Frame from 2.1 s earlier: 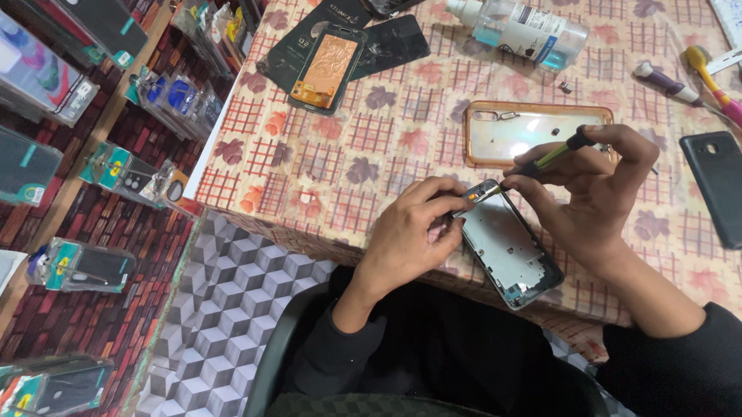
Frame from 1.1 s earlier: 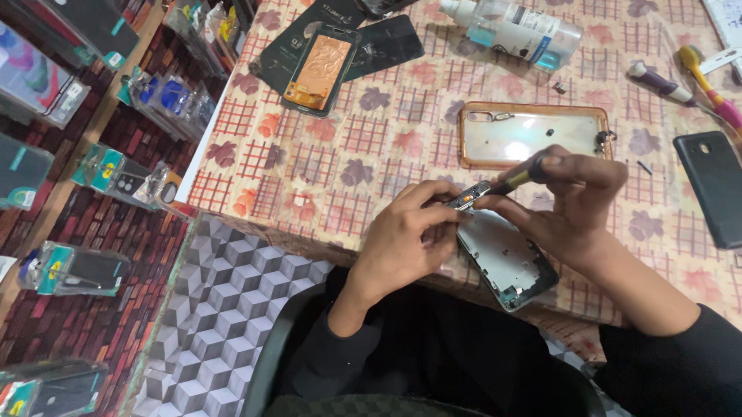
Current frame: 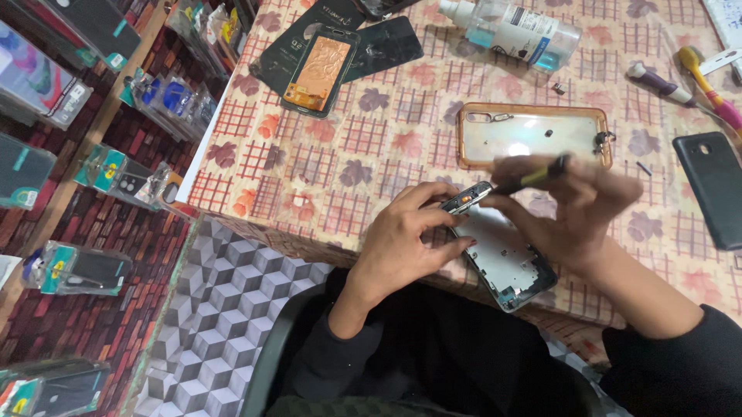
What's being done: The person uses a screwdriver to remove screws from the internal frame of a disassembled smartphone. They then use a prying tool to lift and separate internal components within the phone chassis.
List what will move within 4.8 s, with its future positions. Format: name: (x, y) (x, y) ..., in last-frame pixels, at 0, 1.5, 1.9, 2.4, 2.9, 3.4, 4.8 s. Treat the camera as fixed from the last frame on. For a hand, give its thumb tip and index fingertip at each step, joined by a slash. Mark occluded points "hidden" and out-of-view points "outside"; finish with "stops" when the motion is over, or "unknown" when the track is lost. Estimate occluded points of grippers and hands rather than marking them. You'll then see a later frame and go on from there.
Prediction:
black and yellow-green screwdriver: (522, 182) (493, 175) (497, 170) (498, 173) (504, 162) (532, 218) (501, 162)
right hand: (490, 206)/(561, 169) (492, 195)/(534, 150) (491, 190)/(535, 139) (513, 194)/(534, 136) (513, 178)/(546, 127) (525, 229)/(533, 198) (490, 182)/(537, 134)

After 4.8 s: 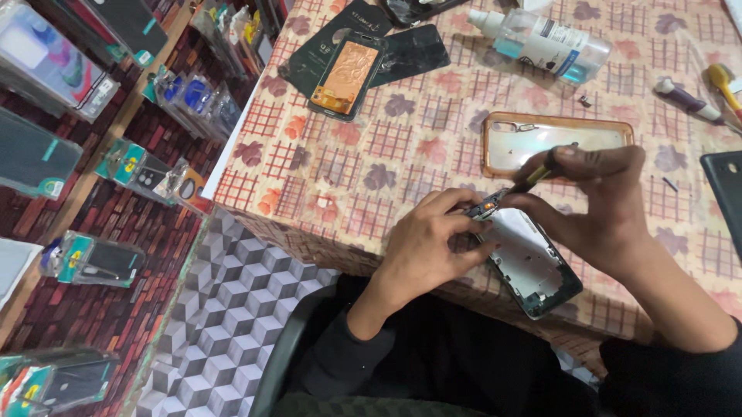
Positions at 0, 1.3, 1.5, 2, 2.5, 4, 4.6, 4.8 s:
black and yellow-green screwdriver: (529, 181) (518, 186) (531, 185) (534, 164) (573, 138) (589, 127) (557, 170) (542, 184)
left hand: (492, 248)/(483, 230) (493, 249)/(482, 230) (490, 250)/(482, 231) (492, 249)/(480, 230) (490, 245)/(480, 224) (455, 225)/(474, 216) (459, 228)/(471, 221) (457, 226)/(468, 210)
right hand: (515, 199)/(568, 156) (513, 207)/(562, 155) (516, 200)/(568, 151) (516, 188)/(569, 123) (562, 151)/(633, 92) (572, 133)/(654, 102) (542, 192)/(613, 141) (532, 200)/(592, 150)

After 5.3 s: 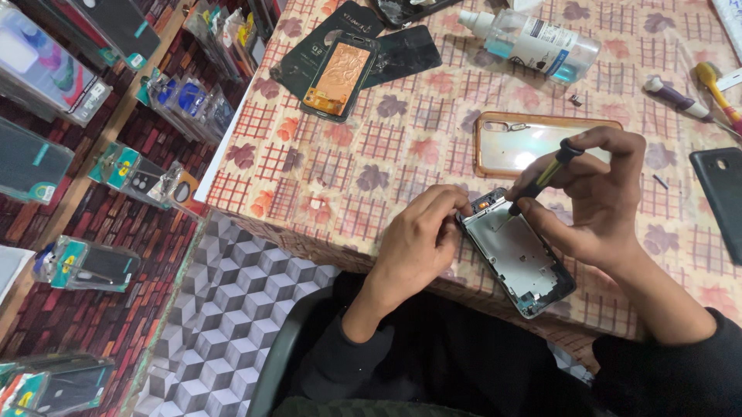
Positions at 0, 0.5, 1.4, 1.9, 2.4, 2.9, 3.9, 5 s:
left hand: (450, 226)/(462, 209) (453, 229)/(470, 214) (454, 236)/(486, 225) (457, 238)/(482, 230) (460, 236)/(487, 235) (459, 237)/(480, 232) (455, 227)/(475, 201) (461, 236)/(480, 224)

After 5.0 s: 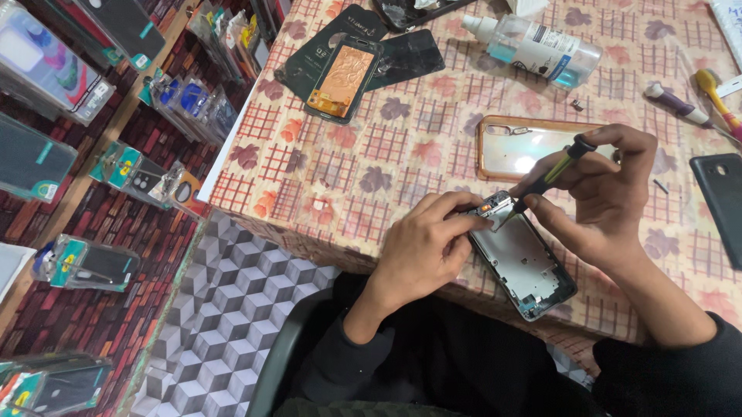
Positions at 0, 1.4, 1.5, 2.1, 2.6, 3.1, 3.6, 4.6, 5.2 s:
left hand: (463, 238)/(482, 226) (476, 245)/(480, 236) stops
right hand: (530, 197)/(587, 143) (525, 209)/(579, 152) (525, 207)/(577, 152) (531, 202)/(589, 147) (530, 197)/(588, 145) (530, 197)/(589, 144) (532, 196)/(591, 143) (532, 198)/(589, 147) (520, 212)/(573, 160)

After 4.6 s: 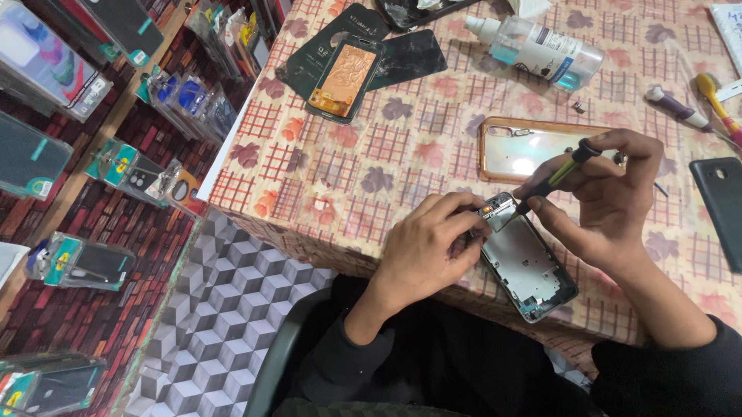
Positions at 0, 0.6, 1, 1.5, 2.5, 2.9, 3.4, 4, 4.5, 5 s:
black and yellow-green screwdriver: (547, 184) (536, 193) (517, 219) (512, 222) (540, 186) (535, 187) (534, 189) (534, 190) (552, 177) (554, 178)
left hand: (478, 245)/(477, 226) (478, 245)/(476, 227) (478, 242)/(477, 227) (469, 235)/(480, 211) (457, 227)/(474, 200) (460, 234)/(476, 216) (472, 244)/(473, 230) (474, 246)/(472, 228) (485, 243)/(484, 231) (481, 237)/(483, 227)
right hand: (534, 200)/(593, 150) (522, 214)/(576, 162) (523, 241)/(553, 202) (510, 247)/(518, 203) (535, 209)/(582, 147) (531, 209)/(575, 150) (530, 212)/(572, 149) (529, 211)/(573, 150) (550, 192)/(608, 131) (548, 196)/(607, 133)

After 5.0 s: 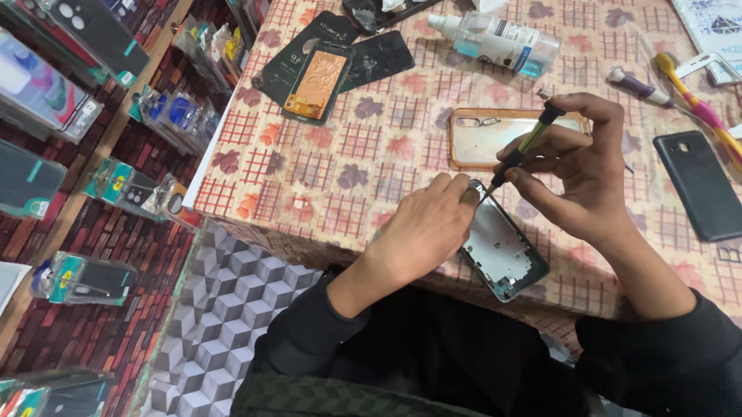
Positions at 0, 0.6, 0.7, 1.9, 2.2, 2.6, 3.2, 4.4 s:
black and yellow-green screwdriver: (515, 156) (517, 158) (516, 158) (520, 148) (521, 149) (514, 153) (500, 164) (513, 153)
left hand: (457, 221)/(458, 212) (454, 220)/(465, 202) (454, 221)/(464, 202) (461, 214)/(466, 204) (462, 216)/(461, 206) (456, 209)/(462, 194) (471, 217)/(464, 202) (457, 210)/(444, 202)
right hand: (512, 174)/(557, 108) (514, 176)/(560, 106) (513, 175)/(558, 106) (514, 168)/(558, 99) (513, 168)/(557, 100) (507, 172)/(548, 103) (494, 183)/(528, 124) (505, 173)/(550, 104)

